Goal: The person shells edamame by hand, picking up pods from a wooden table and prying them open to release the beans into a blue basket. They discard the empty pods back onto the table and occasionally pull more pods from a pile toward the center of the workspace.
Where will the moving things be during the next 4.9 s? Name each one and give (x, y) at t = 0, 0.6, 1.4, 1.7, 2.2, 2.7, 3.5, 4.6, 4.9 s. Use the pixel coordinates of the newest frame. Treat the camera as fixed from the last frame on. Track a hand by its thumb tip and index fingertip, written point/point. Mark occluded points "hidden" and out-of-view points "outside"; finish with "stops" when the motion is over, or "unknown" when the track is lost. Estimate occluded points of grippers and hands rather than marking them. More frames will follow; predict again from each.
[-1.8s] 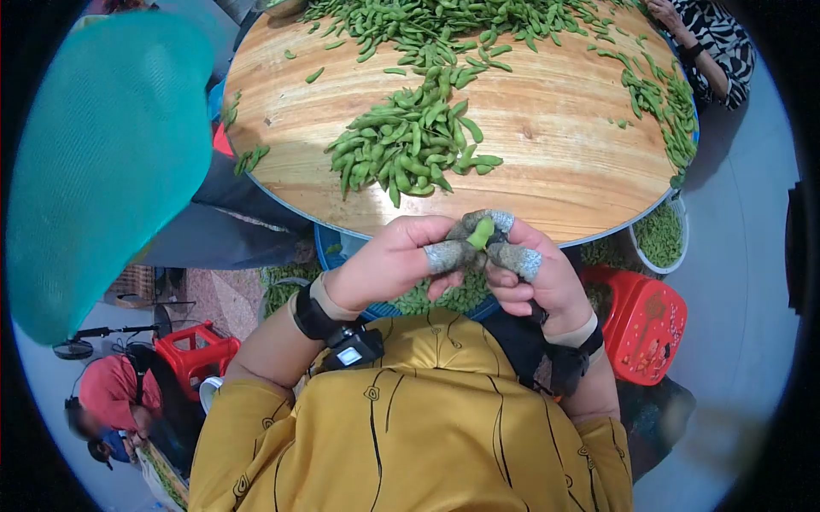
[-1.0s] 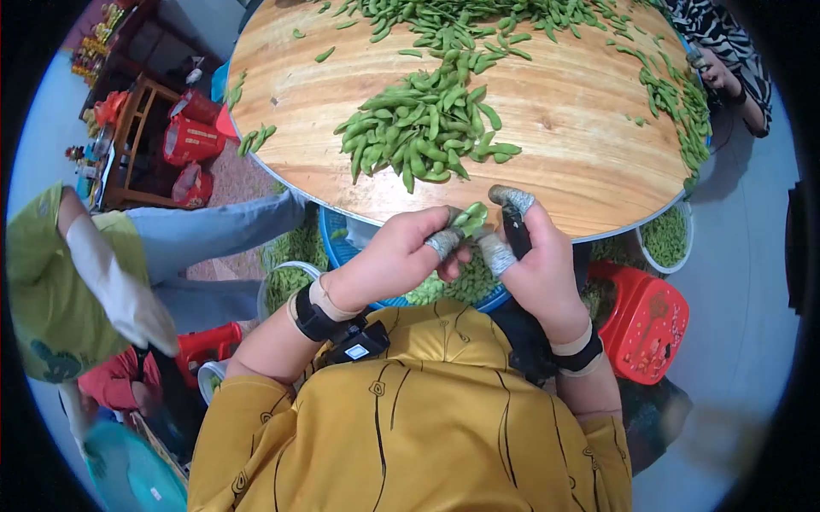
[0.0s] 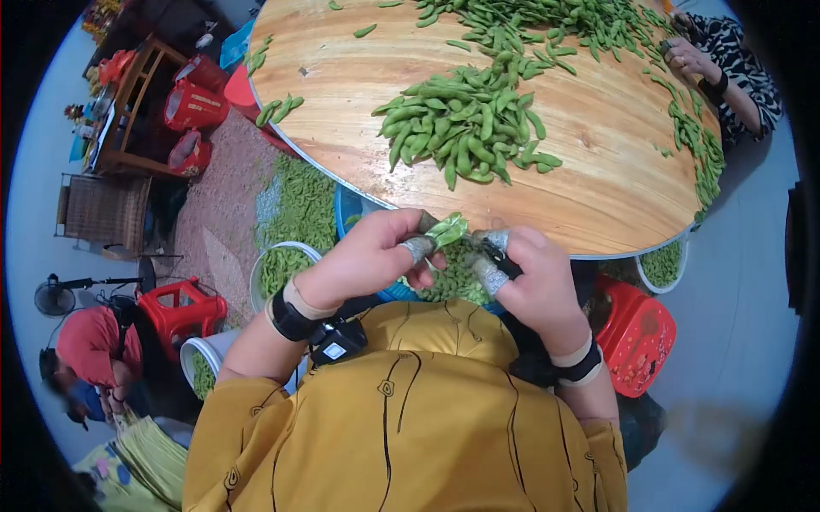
green edamame pod: (447, 230) (455, 253) (425, 261) (316, 210) hidden hidden hidden hidden hidden
green edamame pod: hidden hidden hidden hidden (513, 195) (492, 207) (465, 214) (470, 248) (459, 230)
small black shelling tool: (501, 260) (493, 251) (476, 267) (519, 168) (556, 189) (516, 214) (495, 234) (500, 245) (499, 266)
left hand: (428, 243)/(445, 243) (430, 262)/(441, 254) (393, 268)/(385, 262) (314, 224)/(307, 216) (491, 210)/(499, 195) (461, 224)/(474, 214) (463, 229)/(461, 237) (455, 257)/(459, 257) (438, 245)/(441, 250)
right hand: (486, 273)/(482, 248) (479, 262)/(482, 243) (462, 274)/(469, 254) (505, 169)/(514, 155) (526, 197)/(524, 174) (510, 228)/(496, 196) (487, 252)/(473, 213) (487, 257)/(490, 242) (494, 274)/(497, 255)

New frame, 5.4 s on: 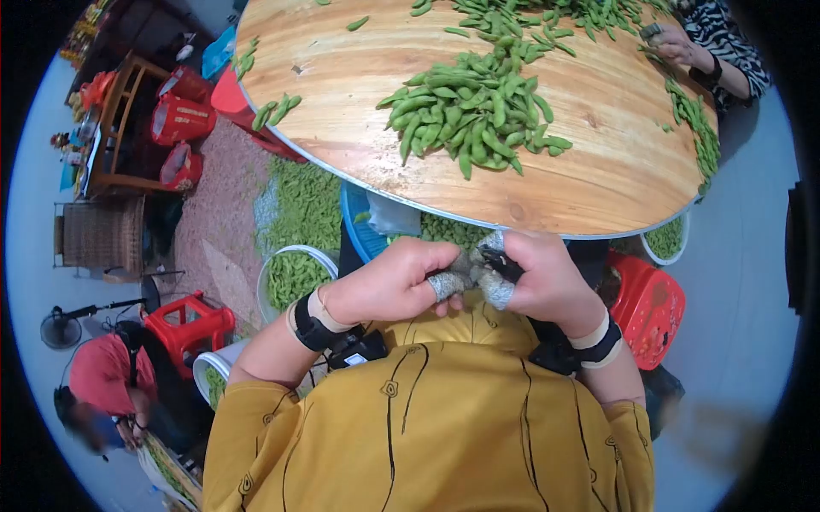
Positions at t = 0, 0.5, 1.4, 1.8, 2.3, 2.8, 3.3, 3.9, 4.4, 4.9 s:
green edamame pod: (469, 266) (397, 280) hidden hidden hidden hidden hidden hidden hidden hidden
green edamame pod: hidden hidden hidden (468, 226) (471, 203) (490, 215) (479, 197) (486, 221) (482, 214) (483, 233)
small black shelling tool: (501, 264) (451, 287) (518, 186) (515, 213) (496, 220) (503, 218) (511, 216) (510, 224) (506, 221) (505, 237)
left hand: (459, 282)/(465, 289) (383, 286)/(378, 287) (308, 220)/(311, 213) (449, 220)/(468, 243) (463, 226)/(473, 233) (471, 238)/(476, 231) (468, 220)/(479, 227) (467, 233)/(472, 244) (471, 223)/(478, 231) (448, 255)/(468, 253)
right hand: (482, 277)/(497, 262) (451, 291)/(454, 276) (489, 190)/(485, 171) (487, 224)/(475, 205) (495, 244)/(473, 205) (500, 232)/(482, 205) (509, 231)/(490, 185) (507, 227)/(480, 206) (505, 227)/(482, 204) (493, 250)/(498, 218)

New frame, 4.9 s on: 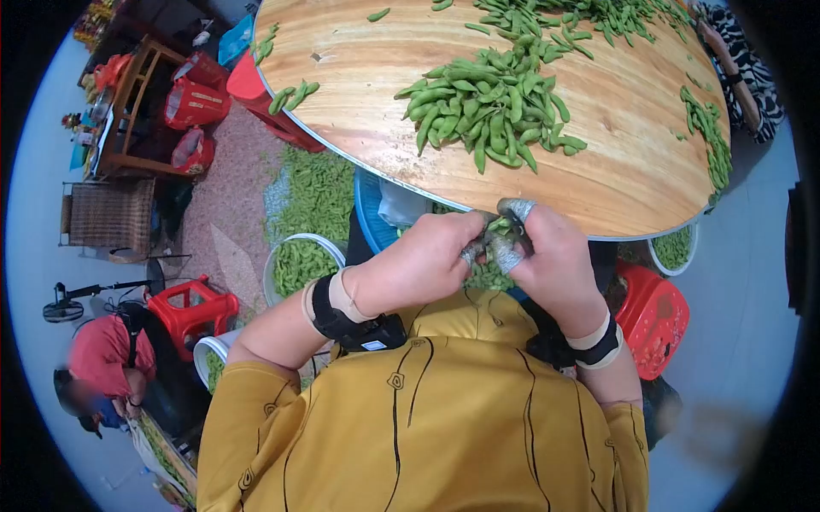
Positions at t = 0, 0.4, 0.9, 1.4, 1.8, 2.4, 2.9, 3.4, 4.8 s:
green edamame pod: (496, 227) (466, 235) (466, 268) hidden hidden hidden hidden hidden hidden
handful of edamame pods: (293, 96) (293, 96) (293, 96) (296, 95) (297, 83) (305, 106) (279, 153) hidden hidden
green edamame pod: (378, 15) (378, 15) (378, 15) (378, 15) (378, 15) (378, 15) (378, 15) (378, 15) (457, 10)
small black shelling tool: (518, 232) (509, 249) (503, 260) (485, 253) (493, 252) (488, 262) (489, 262) (520, 260) (585, 243)
left hand: (460, 247)/(479, 246) (447, 244)/(447, 254) (445, 291)/(453, 291) (284, 110)/(269, 97) (293, 83)/(292, 80) (280, 91)/(306, 89) (261, 157)/(270, 144) (265, 164)/(272, 159) (457, 26)/(461, 16)
right hand: (505, 245)/(511, 212) (505, 260)/(507, 232) (482, 282)/(475, 272) (479, 262)/(482, 247) (491, 263)/(490, 248) (484, 270)/(485, 256) (485, 270)/(486, 257) (510, 275)/(510, 262) (575, 255)/(558, 237)

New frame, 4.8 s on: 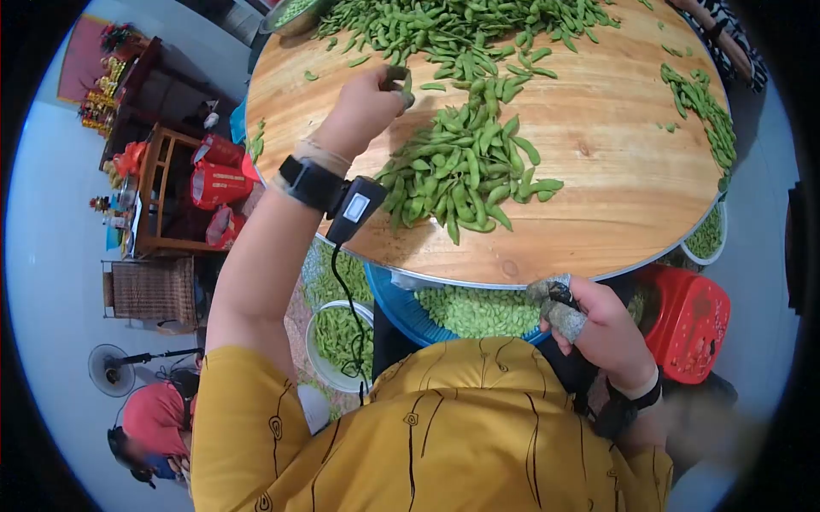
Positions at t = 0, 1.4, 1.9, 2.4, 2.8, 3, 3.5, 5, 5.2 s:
green edamame pod: (401, 79) (452, 301) (458, 309) (463, 319) (463, 314) (461, 308) (469, 351) hidden hidden
small black shelling tool: (562, 297) (476, 320) (477, 319) (489, 318) (494, 308) (490, 316) (491, 341) (521, 280) (517, 287)
left hand: (404, 99)/(408, 83) (442, 315)/(454, 309) (442, 320)/(445, 316) (438, 316)/(457, 326) (458, 322)/(459, 321) (450, 313)/(453, 320) (457, 350)/(455, 352) (486, 294)/(491, 287) (475, 292)/(475, 286)
right hand: (552, 311)/(533, 296) (480, 342)/(460, 318) (478, 336)/(459, 324) (470, 331)/(464, 313) (470, 323)/(469, 306) (472, 325)/(473, 305) (479, 350)/(490, 339) (519, 301)/(498, 261) (510, 299)/(489, 271)

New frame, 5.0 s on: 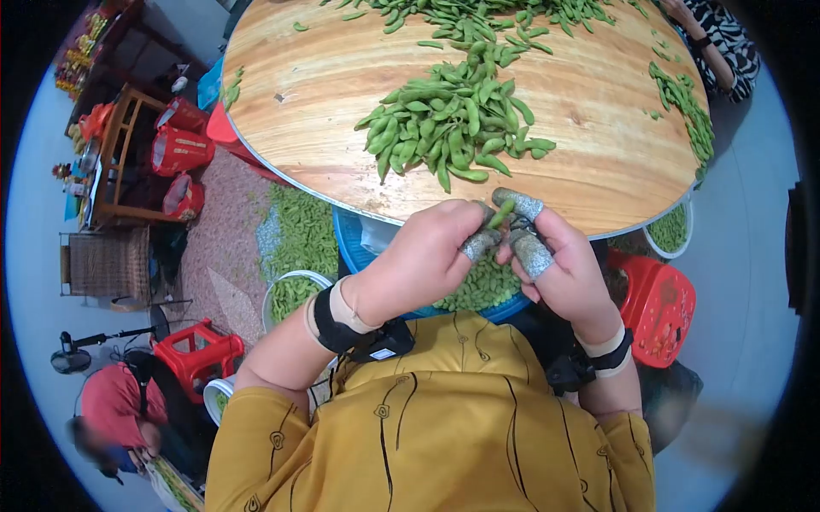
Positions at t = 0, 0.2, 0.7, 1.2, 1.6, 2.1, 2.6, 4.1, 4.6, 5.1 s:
green edamame pod: (501, 214) (501, 226) (482, 226) (479, 251) (456, 269) (446, 266) (456, 271) (468, 296) (464, 302) hidden
small black shelling tool: (523, 227) (521, 231) (505, 235) (502, 252) (477, 271) (486, 272) (475, 276) (509, 277) (491, 283) (483, 180)
left hand: (486, 240)/(490, 234) (475, 237)/(475, 231) (458, 243)/(455, 234) (443, 274)/(465, 255) (434, 281)/(446, 281) (428, 279)/(436, 287) (429, 280)/(437, 278) (449, 286)/(465, 299) (442, 303)/(452, 303) (333, 301)/(339, 284)
right hand: (521, 248)/(499, 206) (514, 244)/(491, 214) (500, 249)/(477, 223) (488, 263)/(495, 234) (474, 292)/(480, 268) (473, 288)/(477, 270) (471, 288)/(477, 274) (476, 290)/(474, 278) (475, 301)/(479, 304) (490, 189)/(486, 172)

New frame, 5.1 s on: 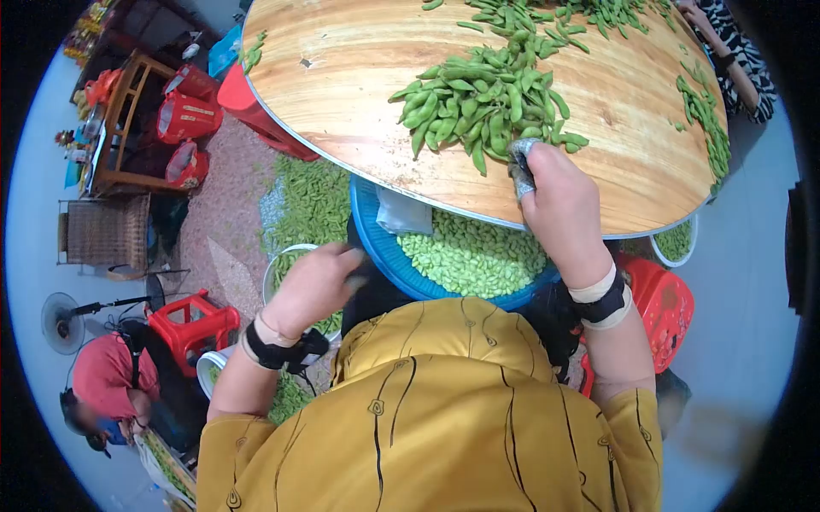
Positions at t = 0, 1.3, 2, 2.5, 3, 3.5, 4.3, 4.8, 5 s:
green edamame pod: hidden (545, 188) (539, 199) (527, 208) (510, 230) (487, 234) hidden hidden hidden
small black shelling tool: (523, 168) (573, 206) (564, 211) (550, 223) (547, 243) (517, 254) (523, 169) (570, 216) (551, 222)
left hand: (349, 278)/(357, 261) (544, 208)/(555, 196) (524, 213)/(528, 203) (493, 222)/(505, 206) (499, 244)/(507, 255) (466, 245)/(465, 250) (398, 264)/(389, 250) (512, 223)/(522, 215) (507, 223)/(517, 215)
right hand: (528, 177)/(528, 160) (572, 234)/(555, 182) (563, 230)/(541, 187) (551, 249)/(528, 204) (536, 260)/(524, 226) (518, 272)/(527, 253) (520, 181)/(527, 161) (554, 232)/(547, 195) (546, 237)/(529, 194)

